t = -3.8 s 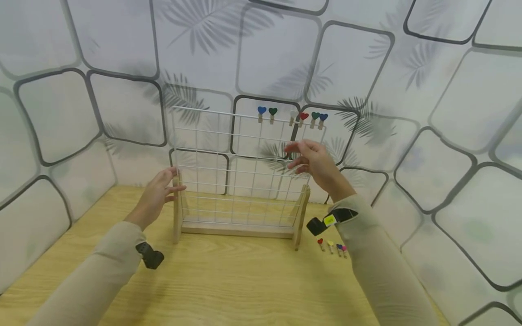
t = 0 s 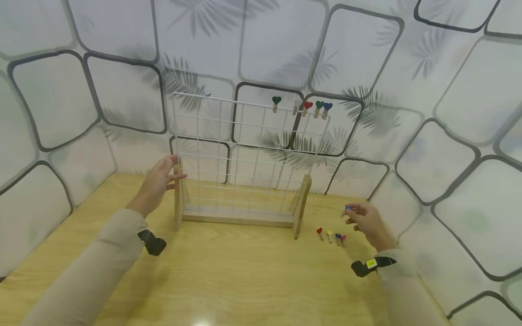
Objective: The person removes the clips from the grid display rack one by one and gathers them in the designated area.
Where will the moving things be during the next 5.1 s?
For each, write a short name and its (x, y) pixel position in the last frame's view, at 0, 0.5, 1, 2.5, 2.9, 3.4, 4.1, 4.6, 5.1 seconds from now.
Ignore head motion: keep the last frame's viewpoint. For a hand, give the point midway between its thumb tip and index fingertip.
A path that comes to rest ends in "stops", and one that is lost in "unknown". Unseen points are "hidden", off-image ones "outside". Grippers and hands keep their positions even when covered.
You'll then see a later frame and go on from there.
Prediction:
light blue heart clip: (346, 211) (352, 232) (351, 239) stops
dark green heart clip: (276, 103) (276, 103) (276, 103) (276, 103) (276, 103) (275, 103) (288, 125) (324, 174) (349, 211)
right hand: (345, 208) (351, 229) (350, 238) (311, 129) (291, 97) (275, 98) (288, 122) (324, 172) (348, 208)

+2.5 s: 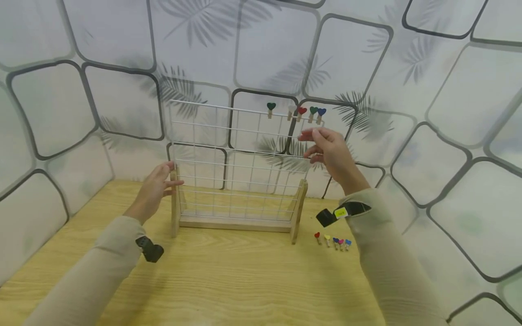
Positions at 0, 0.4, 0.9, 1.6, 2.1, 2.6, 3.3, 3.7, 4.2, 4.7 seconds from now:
dark green heart clip: (271, 110) (271, 110) (270, 108) (282, 129) (319, 177) (345, 214) (357, 241) (355, 245) stops
right hand: (305, 133) (285, 102) (270, 103) (283, 127) (319, 175) (344, 210) (358, 241) (357, 244) (344, 201) (315, 139)

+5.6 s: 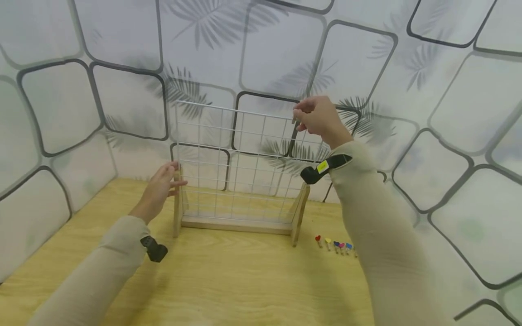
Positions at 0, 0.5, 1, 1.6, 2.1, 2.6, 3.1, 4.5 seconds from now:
white heart clip: (295, 117) (294, 116) (320, 166) (352, 215) (365, 239) (363, 250) stops
right hand: (293, 112) (295, 111) (321, 162) (352, 209) (364, 237) (363, 250) (365, 237) (308, 107)

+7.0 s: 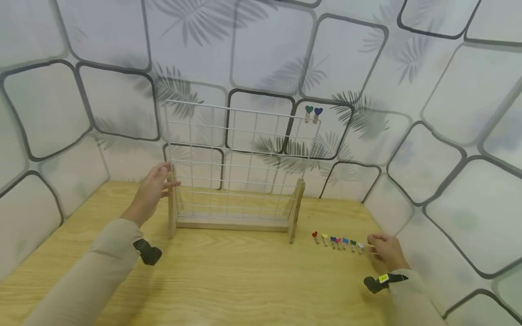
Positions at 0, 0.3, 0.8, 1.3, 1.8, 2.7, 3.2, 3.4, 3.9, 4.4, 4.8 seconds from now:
green heart clip: (308, 112) (308, 112) (308, 112) (308, 112) (308, 112) (308, 115) (313, 106) (316, 121) (327, 185) (326, 234) (323, 249)
right hand: (368, 236) (368, 246) (370, 243) (362, 190) (341, 129) (305, 110) (312, 100) (316, 115) (326, 180) (325, 227) (323, 243)

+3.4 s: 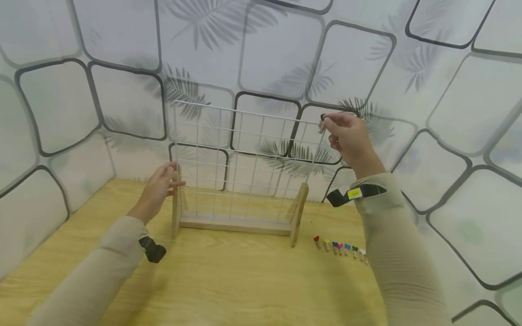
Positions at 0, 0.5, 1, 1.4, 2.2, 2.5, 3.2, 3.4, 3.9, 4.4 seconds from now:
green heart clip: (323, 126) (332, 189) (329, 238) (325, 253) (323, 258) stops
dark blue heart clip: (323, 118) (323, 118) (323, 118) (323, 118) (323, 118) (323, 118) (325, 121) (328, 114) (329, 181) (334, 235)
right hand: (322, 120) (331, 184) (328, 231) (325, 247) (329, 203) (334, 156) (321, 113) (326, 109) (326, 176) (331, 227)

